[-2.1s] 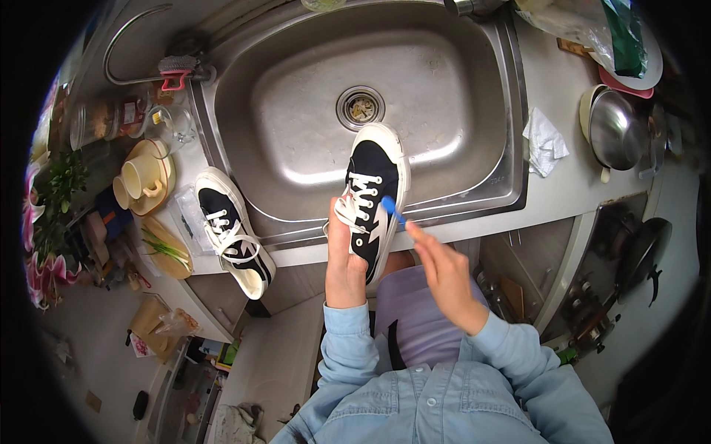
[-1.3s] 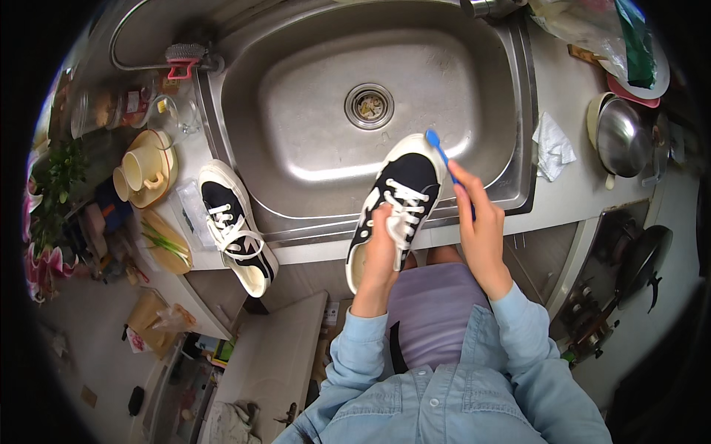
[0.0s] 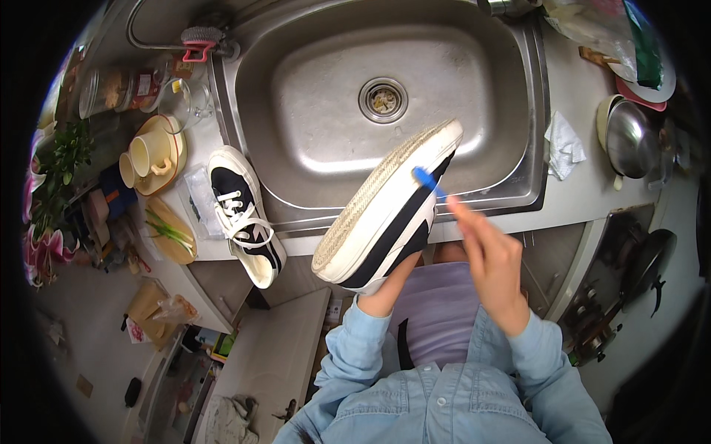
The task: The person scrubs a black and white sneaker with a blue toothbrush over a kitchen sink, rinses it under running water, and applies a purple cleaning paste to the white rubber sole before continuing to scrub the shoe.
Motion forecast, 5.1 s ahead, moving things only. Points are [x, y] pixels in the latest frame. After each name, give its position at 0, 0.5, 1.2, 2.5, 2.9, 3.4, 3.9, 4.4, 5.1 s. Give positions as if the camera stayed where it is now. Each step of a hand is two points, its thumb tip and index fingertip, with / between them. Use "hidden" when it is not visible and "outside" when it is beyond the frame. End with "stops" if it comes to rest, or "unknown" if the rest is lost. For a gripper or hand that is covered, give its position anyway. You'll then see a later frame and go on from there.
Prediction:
black and white sneaker: [387, 209] [384, 214] [381, 202] [364, 209] [356, 195] [381, 164] [383, 160] [396, 178] [401, 202]
blue toothbrush: [443, 196] [490, 160] [453, 166] [490, 138] [503, 125] [494, 127] [457, 130] [454, 134] [471, 122]
left hand: [419, 250]/[408, 221] [409, 248]/[402, 218] [414, 240]/[401, 205] [391, 245]/[375, 214] [380, 210]/[382, 185] [359, 172]/[373, 148] [353, 176]/[377, 154] [371, 191]/[390, 175] [362, 215]/[382, 195]
right hand: [465, 225]/[455, 194] [512, 185]/[497, 158] [467, 200]/[459, 168] [494, 165]/[490, 137] [511, 157]/[505, 130] [508, 153]/[490, 140] [466, 164]/[466, 125] [464, 162]/[462, 125] [491, 150]/[490, 113]

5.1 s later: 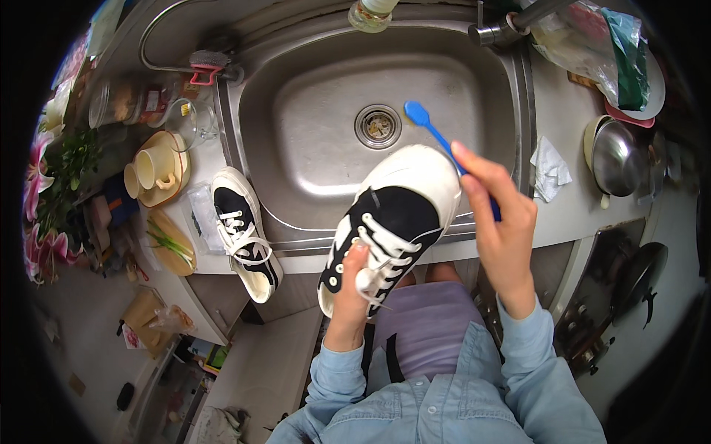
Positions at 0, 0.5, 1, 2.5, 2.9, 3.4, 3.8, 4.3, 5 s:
black and white sneaker: [390, 228] [402, 248] [370, 215] hidden [339, 119] [317, 159] [327, 217] [334, 229] [339, 230]
blue toothbrush: [452, 157] [429, 174] [512, 76] [470, 24] [469, 21] [478, 4] [401, 166] [383, 171] [405, 180]
chrome faucet handle: [482, 32] [482, 32] [482, 32] [497, 23] [499, 22] [505, 24] [481, 33] stops
left hand: [353, 240]/[373, 221] [359, 259]/[378, 237] [325, 230]/[353, 206] unknown
right hand: [470, 182]/[469, 149] [467, 189]/[447, 167] [515, 89]/[524, 96] [476, 31]/[480, 18] [469, 26]/[480, 23] [467, 13]/[481, 18] [413, 176]/[408, 162] [390, 176]/[404, 179] [410, 179]/[425, 183]

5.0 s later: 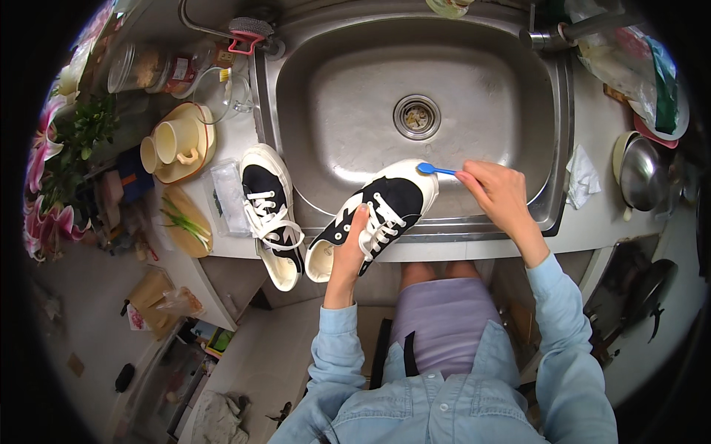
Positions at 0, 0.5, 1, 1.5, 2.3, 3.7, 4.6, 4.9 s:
black and white sneaker: [373, 219] [373, 219] [377, 216] [377, 218] [373, 217] [353, 225] stops
blue toothbrush: [450, 172] [455, 179] [434, 170] [420, 189] [406, 207] [378, 210] [390, 254] [389, 234]
left hand: [361, 207]/[371, 199] [363, 207]/[373, 199] [360, 202]/[377, 194] [351, 209]/[365, 202] [347, 212]/[359, 203] [350, 233]/[341, 212] [351, 236]/[343, 213] [356, 238]/[348, 214]
right hand: [456, 172]/[469, 177] [461, 180]/[476, 185] [442, 183]/[440, 175] [432, 219]/[430, 187] [421, 241]/[416, 204] [398, 245]/[387, 214] [405, 278]/[396, 250] [406, 268]/[399, 239]

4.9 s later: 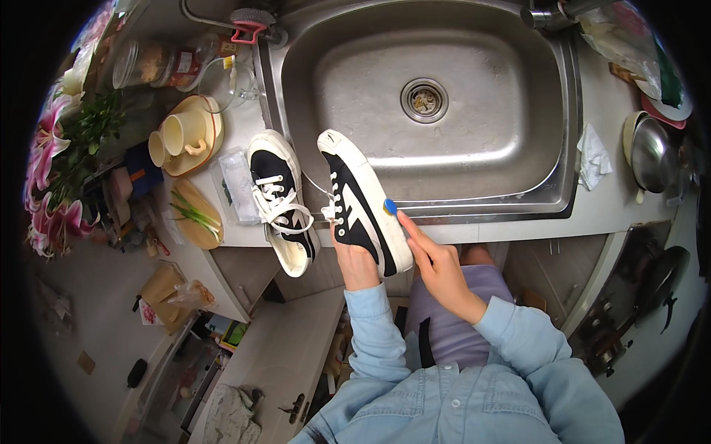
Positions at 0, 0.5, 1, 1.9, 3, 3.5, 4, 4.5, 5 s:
blue toothbrush: [399, 215] [410, 213] [399, 209] [439, 224] [473, 146] [432, 222] [436, 227] [436, 225] [420, 203]
left hand: [366, 221]/[357, 197] [366, 226]/[357, 203] [315, 207]/[335, 186] [362, 204]/[369, 197] [374, 192]/[381, 185] stops
right hand: [418, 251]/[409, 220] [424, 246]/[416, 217] [419, 233]/[404, 205] [461, 248]/[444, 216] [484, 142]/[477, 136] [454, 234]/[439, 216] [453, 236]/[444, 219] [451, 241]/[443, 218] [440, 223]/[435, 201]

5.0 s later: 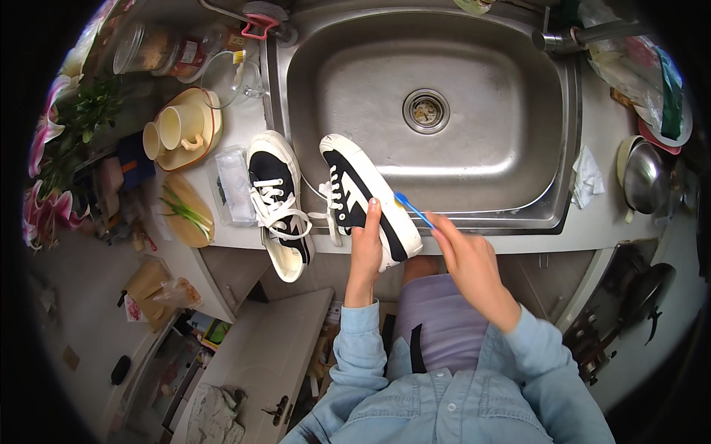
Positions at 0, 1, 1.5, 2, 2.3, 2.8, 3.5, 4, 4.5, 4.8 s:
black and white sneaker: [368, 202] [368, 203] [378, 201] [380, 199] [372, 184] [381, 189] [390, 200] [381, 196] [383, 200] [386, 188]
blue toothbrush: [421, 215] [414, 218] [400, 159] [433, 103] [497, 106] [490, 107] stops
purple paste tube: hidden hidden hidden hidden hidden hidden hidden hidden [503, 137] [548, 166]
left hand: [374, 199]/[381, 189] [374, 203]/[385, 195] [383, 206]/[392, 198] [390, 207]/[399, 204] [399, 210]/[398, 203] [408, 216]/[404, 231] [416, 229]/[407, 228] [416, 226]/[409, 233] [409, 220]/[398, 248] [408, 217]/[408, 211]
right hand: [438, 236]/[434, 214] [432, 232]/[428, 212] [416, 174]/[410, 158] [444, 120]/[444, 108] [496, 123]/[504, 108] [567, 14]/outside unknown

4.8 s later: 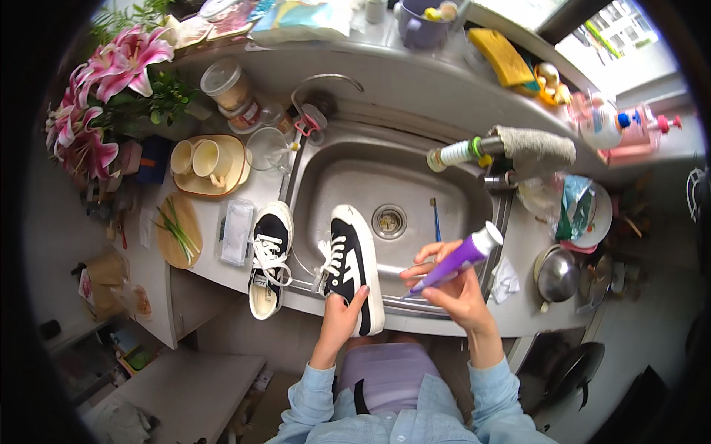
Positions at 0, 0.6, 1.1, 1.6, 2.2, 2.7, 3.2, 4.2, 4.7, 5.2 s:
black and white sneaker: [353, 269] [360, 251] [363, 255] [365, 250] [371, 247] [369, 246] [367, 258] [361, 261] [379, 255] [381, 251]
purple paste tube: [455, 261] [445, 276] [441, 282] [434, 294] [451, 300] [432, 330] [432, 329] [434, 318] [441, 321] [440, 324]
left hand: [365, 291]/[364, 288] [376, 276]/[376, 271] [378, 279]/[379, 270] [382, 285]/[378, 272] [387, 290]/[382, 275] [385, 292]/[379, 274] [375, 290]/[368, 268] [368, 281]/[362, 257] [395, 291]/[393, 274] [398, 293]/[395, 275]
right hand: [424, 294]/[432, 253] [439, 267]/[436, 244] [427, 279]/[433, 273] [435, 282]/[434, 277] [469, 276]/[443, 292] [450, 276]/[446, 303] [443, 281]/[422, 289] [444, 304]/[431, 290] [437, 324]/[438, 294] [435, 323]/[436, 298]

